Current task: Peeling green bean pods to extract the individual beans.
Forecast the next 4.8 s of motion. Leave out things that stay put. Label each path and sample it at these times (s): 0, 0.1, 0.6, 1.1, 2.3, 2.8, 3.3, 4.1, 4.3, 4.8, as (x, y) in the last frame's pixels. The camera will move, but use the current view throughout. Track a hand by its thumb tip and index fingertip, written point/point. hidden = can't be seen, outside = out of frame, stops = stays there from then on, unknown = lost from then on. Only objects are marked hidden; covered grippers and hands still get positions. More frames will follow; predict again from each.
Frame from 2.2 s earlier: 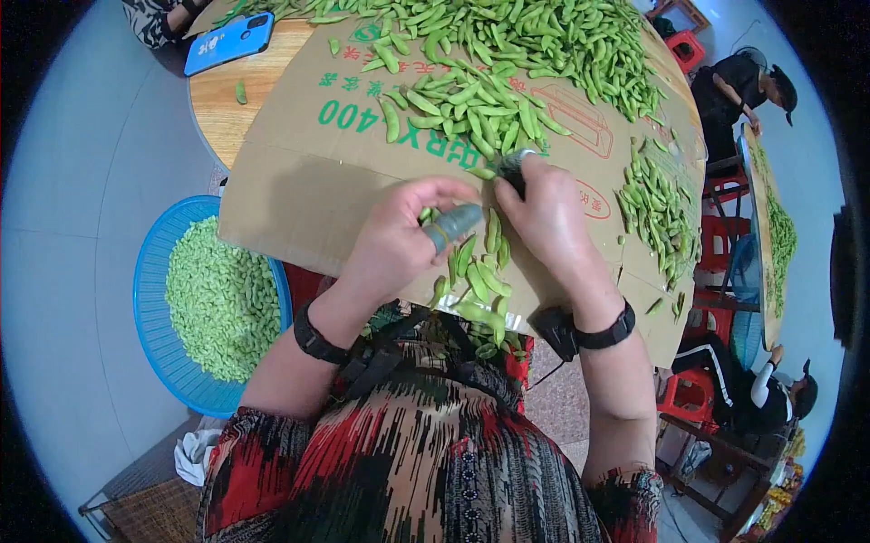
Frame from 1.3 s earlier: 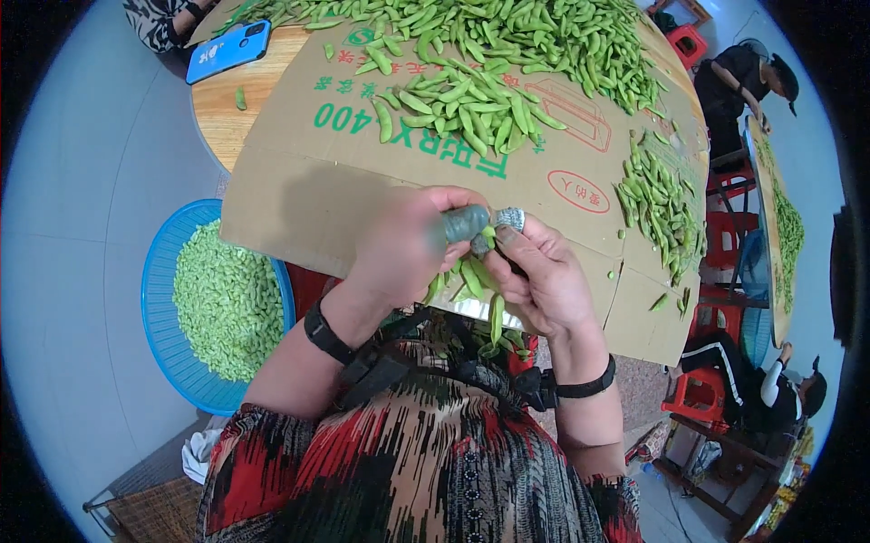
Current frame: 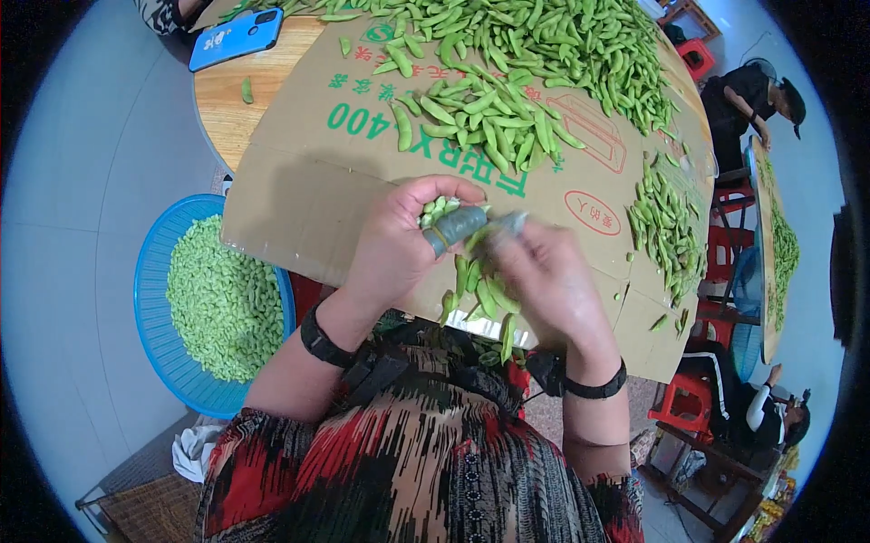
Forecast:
green bean pod: hidden hidden hidden hidden (533, 255) (530, 265) (513, 232) (519, 279) (523, 274) (500, 247)
handful of shelled beans: (438, 210) (439, 215) (455, 263) (208, 235) hidden hidden hidden hidden hidden hidden
left hand: (471, 224)/(475, 196) (479, 226)/(473, 192) (482, 276)/(482, 250) (206, 222)/(212, 204) (521, 260)/(532, 232) (517, 246)/(525, 234) (514, 246)/(515, 230) (488, 269)/(539, 234) (485, 277)/(538, 243) (472, 228)/(484, 204)
right hand: (494, 242)/(496, 253) (536, 204)/(523, 198) (498, 254)/(496, 227) (486, 296)/(485, 280) (540, 273)/(540, 275) (546, 270)/(532, 284) (530, 253)/(523, 260) (531, 238)/(526, 213) (528, 237)/(527, 220) (530, 221)/(530, 201)

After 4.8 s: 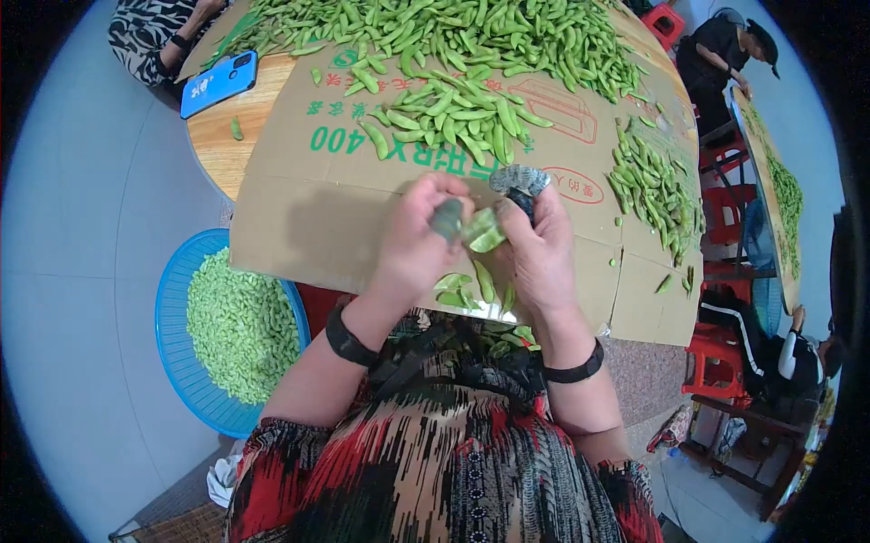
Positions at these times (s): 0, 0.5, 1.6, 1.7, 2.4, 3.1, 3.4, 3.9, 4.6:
long curved green bean pod: (378, 140) (378, 140) (465, 217) (469, 220) (480, 212) (472, 218) (468, 221) (473, 220) hidden
green bean pod: hidden hidden (425, 163) (425, 163) (425, 163) (425, 163) (425, 163) (428, 159) (470, 228)
handful of shelled beans: hidden hidden (428, 223) (431, 225) hidden hidden (442, 208) hidden hidden
left hand: (457, 219)/(463, 194) (341, 176)/(353, 165) (466, 218)/(452, 217) (469, 219)/(453, 218) (476, 219)/(488, 186) (489, 259)/(507, 218) (453, 234)/(462, 206) (379, 210)/(389, 173) (450, 217)/(449, 205)
right hand: (506, 201)/(503, 183) (454, 325)/(448, 315) (491, 238)/(474, 251) (492, 238)/(473, 250) (507, 219)/(505, 240) (508, 209)/(502, 198) (474, 177)/(475, 168) (447, 184)/(449, 169) (499, 236)/(472, 247)

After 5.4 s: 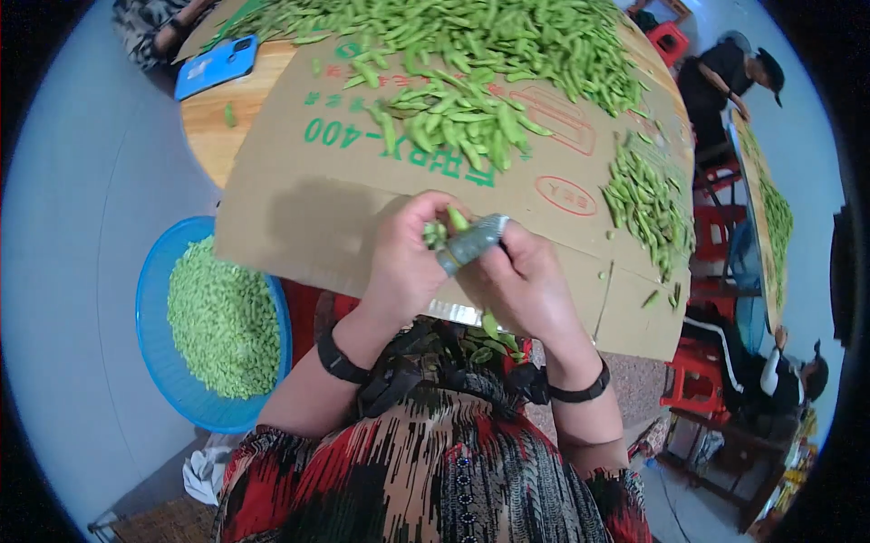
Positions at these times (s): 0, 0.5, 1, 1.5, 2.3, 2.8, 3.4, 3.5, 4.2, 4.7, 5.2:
green bean pod: (458, 221) (456, 211) (494, 288) hidden hidden hidden hidden hidden hidden hidden hidden
green bean pod: hidden hidden (485, 228) (470, 248) (475, 223) (475, 245) hidden hidden hidden hidden hidden
handful of shelled beans: (434, 235) (430, 234) (426, 234) (421, 233) (437, 236) (445, 255) (388, 216) (394, 218) (436, 228) (443, 234) (446, 236)
left hand: (466, 236)/(465, 218) (433, 229)/(449, 194) (462, 255)/(475, 214) (463, 232)/(459, 229) (470, 243)/(476, 219) (475, 261)/(466, 210) (422, 218)/(427, 206) (419, 208)/(426, 196) (469, 230)/(480, 213) (472, 237)/(479, 223) (473, 247)/(484, 239)
right hand: (482, 240)/(472, 251) (474, 167)/(487, 167) (495, 239)/(483, 246) (501, 260)/(483, 279) (493, 242)/(483, 256) (515, 217)/(509, 209) (490, 222)/(499, 226) (507, 167)/(525, 171) (522, 230)/(507, 241) (509, 252)/(494, 262) (501, 260)/(501, 264)

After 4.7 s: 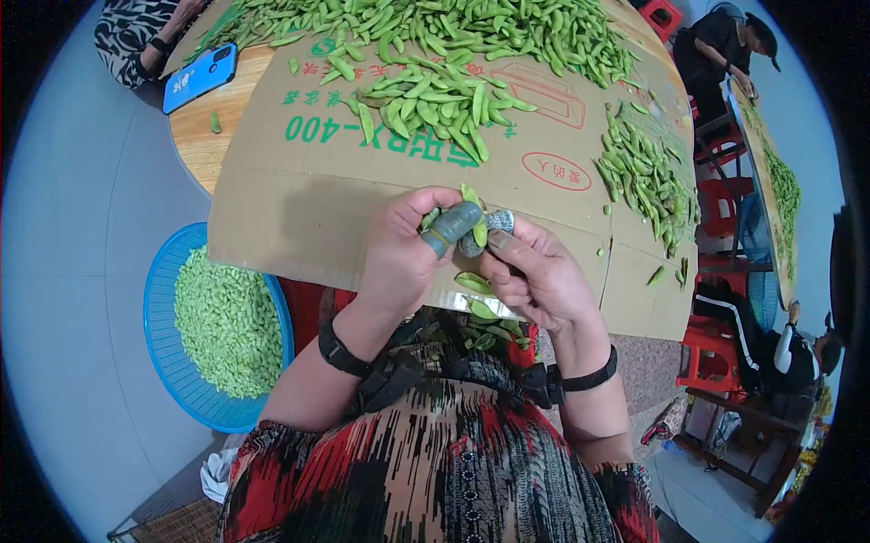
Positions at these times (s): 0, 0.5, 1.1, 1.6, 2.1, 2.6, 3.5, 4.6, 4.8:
green bean pod: (477, 141) (477, 141) (477, 141) (477, 141) (477, 141) (465, 147) (456, 208) (463, 250) (474, 313)
handful of shelled beans: (430, 219) (435, 221) (430, 217) (438, 238) (417, 211) (402, 226) (412, 212) (420, 250) (335, 240)
left hand: (460, 220)/(467, 205) (463, 231)/(475, 222) (456, 222)/(474, 195) (457, 245)/(470, 193) (439, 226)/(443, 202) (412, 202)/(424, 181) (445, 210)/(446, 198) (458, 250)/(466, 219) (356, 237)/(353, 208)
right hand: (500, 234)/(484, 245) (493, 243)/(494, 247) (487, 223)/(480, 238) (493, 218)/(485, 218) (486, 194)/(482, 201) (490, 161)/(509, 160) (478, 228)/(474, 255) (489, 217)/(481, 216) (480, 254)/(469, 251)

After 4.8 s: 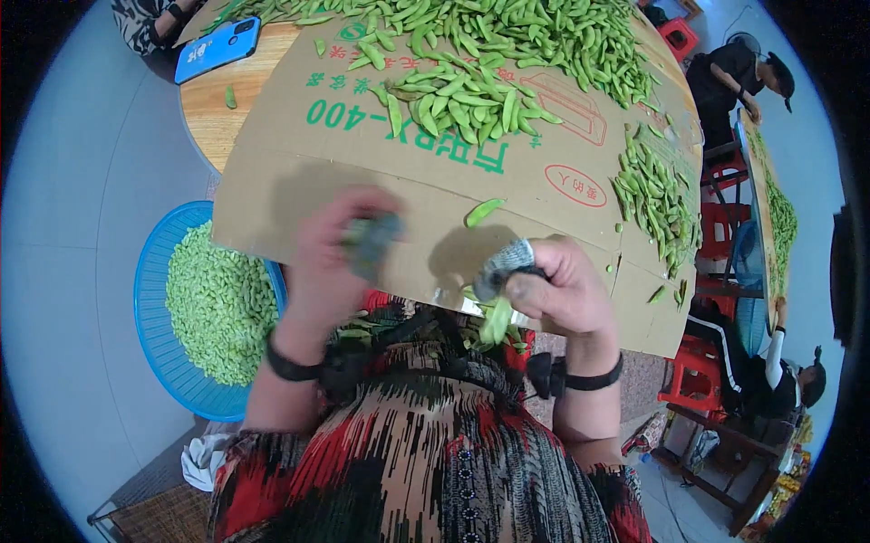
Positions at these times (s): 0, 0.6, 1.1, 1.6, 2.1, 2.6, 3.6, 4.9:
green bean pod: (483, 212) (465, 218) (499, 194) (502, 209) (471, 205) hidden hidden hidden
green bean pod: hidden hidden hidden hidden hidden (526, 150) (500, 264) hidden
left hand: (376, 232)/(378, 202) (209, 254)/(203, 222) (494, 222)/(498, 214) (494, 219)/(498, 212) (464, 235)/(486, 201) (496, 260)/(516, 215) (497, 235)/(506, 250) (504, 260)/(540, 216)
right hand: (504, 262)/(493, 257) (484, 227)/(487, 228) (544, 218)/(521, 231) (522, 236)/(506, 244) (518, 192)/(506, 204) (539, 173)/(540, 176) (517, 263)/(495, 273) (543, 220)/(545, 228)

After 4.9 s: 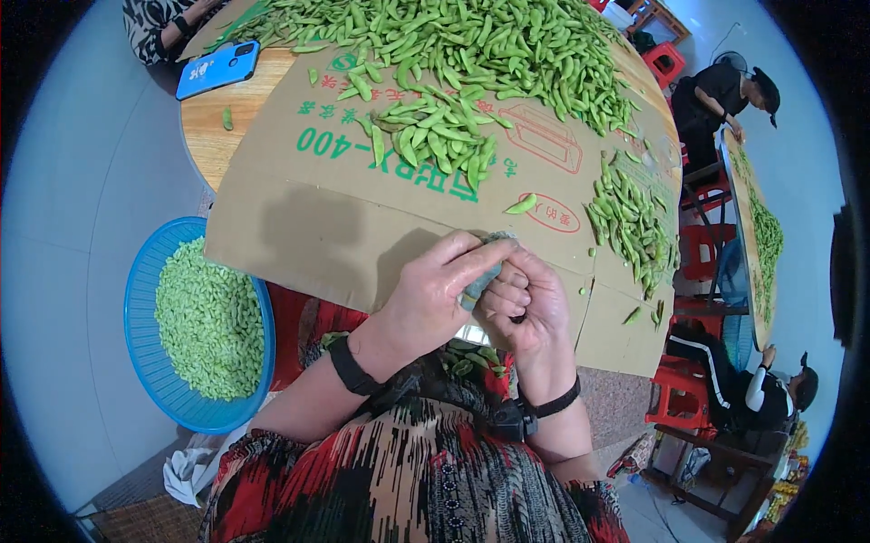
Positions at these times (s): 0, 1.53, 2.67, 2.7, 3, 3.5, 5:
green bean pod: (522, 205) (471, 277) (472, 302) (471, 300) (469, 314) (457, 326) hidden
green bean pod: hidden hidden (469, 184) (469, 188) (470, 183) (489, 270) (443, 245)
handful of shelled beans: hidden (431, 264) (434, 278) (434, 278) (435, 282) hidden (412, 243)
left hand: (476, 282)/(508, 240) (465, 259)/(473, 250) (450, 288)/(479, 274) (451, 290)/(477, 277) (472, 296)/(478, 280) (460, 260)/(479, 249) (437, 251)/(453, 233)
right hand: (514, 245)/(516, 252) (488, 277)/(474, 297) (487, 201)/(501, 193) (488, 205)/(502, 198) (486, 204)/(505, 202) (497, 274)/(491, 276) (481, 207)/(492, 215)

